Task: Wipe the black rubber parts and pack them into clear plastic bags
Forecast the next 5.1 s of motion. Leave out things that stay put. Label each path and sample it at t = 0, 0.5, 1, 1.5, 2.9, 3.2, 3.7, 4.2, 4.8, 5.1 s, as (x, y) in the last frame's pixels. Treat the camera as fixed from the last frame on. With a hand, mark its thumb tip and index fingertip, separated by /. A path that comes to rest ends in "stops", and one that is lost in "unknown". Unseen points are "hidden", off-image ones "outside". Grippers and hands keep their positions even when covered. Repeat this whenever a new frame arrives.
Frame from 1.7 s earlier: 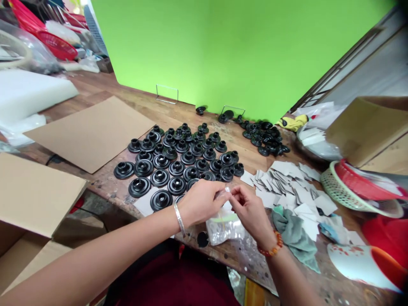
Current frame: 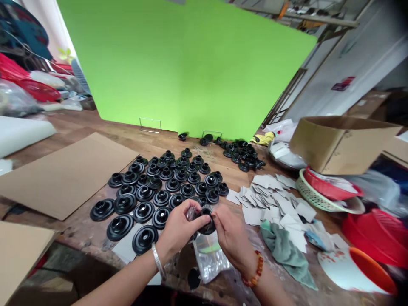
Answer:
pile of black rubber parts: (163, 189) (163, 189) (163, 189) (163, 189) (163, 189) (163, 189) (175, 186) (183, 182) (189, 185) (187, 186)
black rubber part: (207, 220) (210, 220) (209, 225) (216, 208) hidden (99, 180) stops
clear plastic bag: (201, 217) (207, 222) (212, 226) (213, 208) hidden (105, 180) stops
left hand: (208, 216)/(202, 213) (207, 215)/(207, 214) (216, 216)/(220, 217) (218, 229)/(213, 200) unknown
right hand: (215, 215)/(213, 225) (221, 209)/(217, 216) (212, 219)/(211, 217) (217, 215)/(217, 209) (212, 224)/(209, 225) (184, 251)/(182, 211) (173, 225)/(170, 197) (198, 204)/(195, 191) (211, 168)/(208, 169) (188, 153)/(189, 146)

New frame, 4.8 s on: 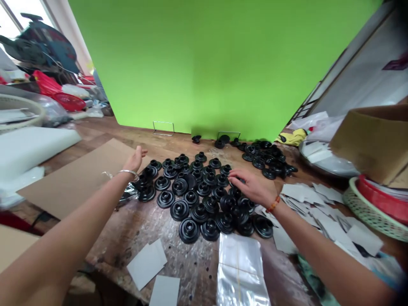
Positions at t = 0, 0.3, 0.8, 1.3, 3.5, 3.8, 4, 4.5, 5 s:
black rubber part: hidden hidden hidden hidden (196, 231) (196, 231) (196, 231) (193, 230) (183, 259)
left hand: (140, 147)/(148, 152) (165, 158)/(162, 158) (191, 167)/(189, 160) (169, 177)/(168, 170) unknown
right hand: (229, 179)/(226, 179) (202, 158)/(203, 150) (195, 163)/(193, 155) (204, 171)/(203, 165) outside outside outside (197, 228)/(189, 226) (190, 256)/(197, 255)

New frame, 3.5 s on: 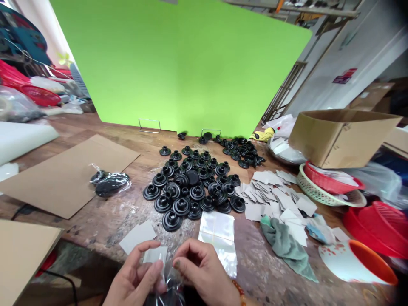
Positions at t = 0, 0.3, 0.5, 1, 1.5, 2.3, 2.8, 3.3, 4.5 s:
black rubber part: (182, 207) (182, 207) (182, 207) (179, 207) (171, 219) (182, 237) (173, 271) (161, 251) (109, 205)
clear plastic bag: (166, 285) (165, 294) (157, 292) (150, 255) (169, 249) (180, 268) (174, 278) (161, 252) (108, 203)
right hand: (171, 260)/(173, 269) (165, 265)/(169, 274) (167, 259)/(175, 279) (182, 205)/(175, 204) (175, 217)/(181, 218) (190, 223)/(191, 230) (183, 260)/(182, 268) (166, 252)/(163, 256) (211, 239)/(210, 246)

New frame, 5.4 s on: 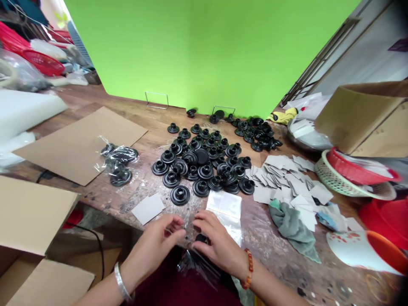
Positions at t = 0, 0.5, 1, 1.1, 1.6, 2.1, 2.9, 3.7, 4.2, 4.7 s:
black rubber part: (180, 195) (180, 195) (180, 195) (180, 195) (180, 195) (179, 195) (180, 195) (183, 210) (180, 212) (140, 153)
clear plastic bag: (193, 253) (189, 243) (171, 247) (177, 241) (164, 234) (150, 222) (174, 226) (178, 230) (179, 216) (138, 153)
left hand: (187, 233)/(187, 228) (182, 239)/(185, 240) (176, 221)/(177, 222) (176, 219)/(176, 223) (167, 211)/(163, 226) (150, 204)/(147, 211) (175, 216)/(180, 221) (183, 202)/(175, 207) (173, 200)/(167, 205) (133, 144)/(125, 145)
right hand: (196, 243)/(191, 225) (197, 236)/(192, 219) (179, 222)/(181, 238) (178, 219)/(178, 232) (177, 206)/(181, 223) (183, 192)/(175, 186) (190, 187)/(191, 191) (188, 213)/(191, 202) (193, 204)/(187, 207) (221, 207)/(217, 210)

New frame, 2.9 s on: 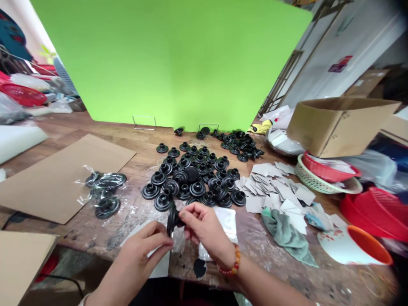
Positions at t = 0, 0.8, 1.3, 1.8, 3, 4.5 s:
black rubber part: (173, 218) (176, 234) (174, 237) (131, 177) stops
clear plastic bag: (169, 255) (172, 260) (174, 242) (129, 178) stops
clear plastic bag: hidden hidden hidden (214, 237) (204, 246) (159, 261)
left hand: (169, 244)/(174, 249) (176, 227)/(168, 233) (166, 226)/(159, 233) (121, 170)/(113, 172) (198, 234)/(196, 238) (155, 233)/(154, 245)
right hand: (182, 209)/(183, 213) (182, 238)/(185, 224) (186, 227)/(181, 231) (215, 225)/(212, 229) (217, 245)/(208, 237) (191, 212)/(183, 213)

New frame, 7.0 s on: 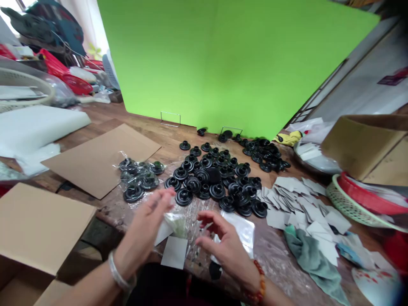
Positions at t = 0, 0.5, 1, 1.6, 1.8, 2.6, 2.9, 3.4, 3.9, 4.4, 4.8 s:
black rubber part: (184, 196) (184, 196) (184, 196) (181, 201) (188, 190) (187, 218) (192, 250) (139, 162) (159, 158) stops
clear plastic bag: (182, 223) (202, 235) (193, 264) (170, 228) (174, 235) (185, 251) (190, 258) (134, 166) (156, 160) stops
clear plastic bag: hidden hidden hidden hidden hidden hidden hidden hidden (229, 241) (227, 250) (202, 247)
left hand: (170, 194)/(175, 193) (201, 220)/(201, 215) (193, 226)/(193, 238) (167, 215)/(164, 219) (170, 218)/(171, 223) (185, 207)/(181, 212) (189, 221)/(183, 224) (137, 158)/(128, 156) (206, 247)/(207, 246) (229, 233)/(227, 237) (204, 229)/(198, 231)
right hand: (195, 240)/(197, 216) (210, 224)/(207, 212) (204, 220)/(210, 240) (185, 201)/(180, 198) (191, 189)/(190, 184) (194, 214)/(195, 218) (193, 212)/(195, 219) (206, 213)/(203, 218) (230, 241)/(227, 247) (222, 275)/(221, 259) (207, 231)/(206, 232)

